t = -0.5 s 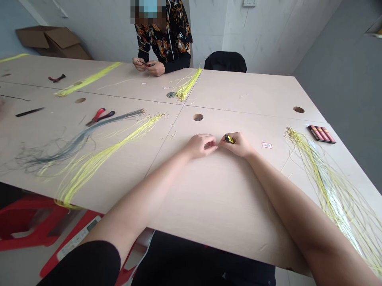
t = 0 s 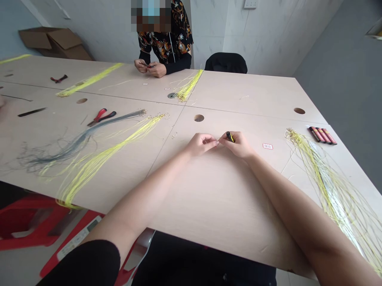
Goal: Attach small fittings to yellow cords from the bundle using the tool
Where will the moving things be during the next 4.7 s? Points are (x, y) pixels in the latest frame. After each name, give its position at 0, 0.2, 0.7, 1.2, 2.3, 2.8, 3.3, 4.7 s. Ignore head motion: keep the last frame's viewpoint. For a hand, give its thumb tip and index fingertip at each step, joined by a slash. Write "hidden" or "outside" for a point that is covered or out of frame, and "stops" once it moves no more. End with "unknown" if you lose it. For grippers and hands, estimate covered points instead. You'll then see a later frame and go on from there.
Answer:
black and yellow hand tool: (230, 137) (228, 139) (229, 138) (229, 139) (237, 133) (230, 135) (231, 136) (226, 137)
right hand: (220, 140)/(221, 145) (218, 141)/(220, 146) (219, 141)/(218, 145) (220, 142)/(219, 146) (225, 134)/(226, 139) (222, 141)/(221, 144) (221, 133)/(220, 138) (218, 140)/(217, 143)

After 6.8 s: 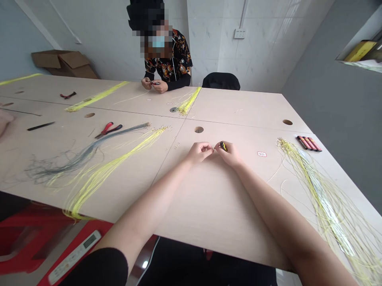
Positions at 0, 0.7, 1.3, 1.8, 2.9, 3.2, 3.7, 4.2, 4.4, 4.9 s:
black and yellow hand tool: (223, 146) (223, 147) (223, 147) (223, 147) (225, 145) (235, 141) (226, 150) (223, 153) (222, 151) (223, 149)
right hand: (217, 148)/(216, 151) (218, 150)/(216, 152) (217, 149)/(215, 151) (217, 149)/(216, 151) (219, 147)/(217, 149) (226, 141)/(225, 144) (226, 138)/(225, 153) (219, 142)/(222, 156) (222, 138)/(221, 154) (225, 136)/(222, 153)

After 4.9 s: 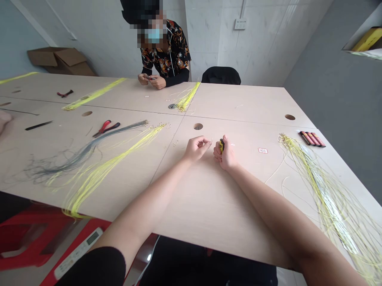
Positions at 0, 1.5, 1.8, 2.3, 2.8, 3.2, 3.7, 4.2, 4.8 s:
black and yellow hand tool: (222, 146) (218, 154) (218, 150) (218, 152) (218, 151) (218, 150) (217, 147) (226, 141) (225, 141)
right hand: (224, 132)/(221, 151) (211, 143)/(219, 155) (209, 144)/(217, 152) (213, 142)/(218, 154) (212, 143)/(219, 152) (212, 144)/(219, 151) (209, 145)/(218, 152) (215, 141)/(217, 144) (214, 140)/(214, 145)

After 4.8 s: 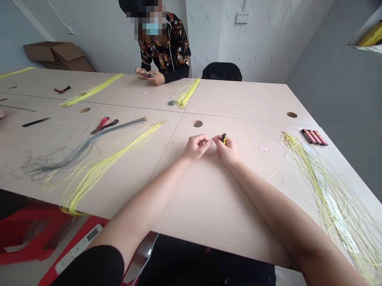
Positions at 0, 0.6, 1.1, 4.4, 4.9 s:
right hand: (214, 138)/(214, 142) (213, 138)/(215, 143) (219, 138)/(222, 140) unknown

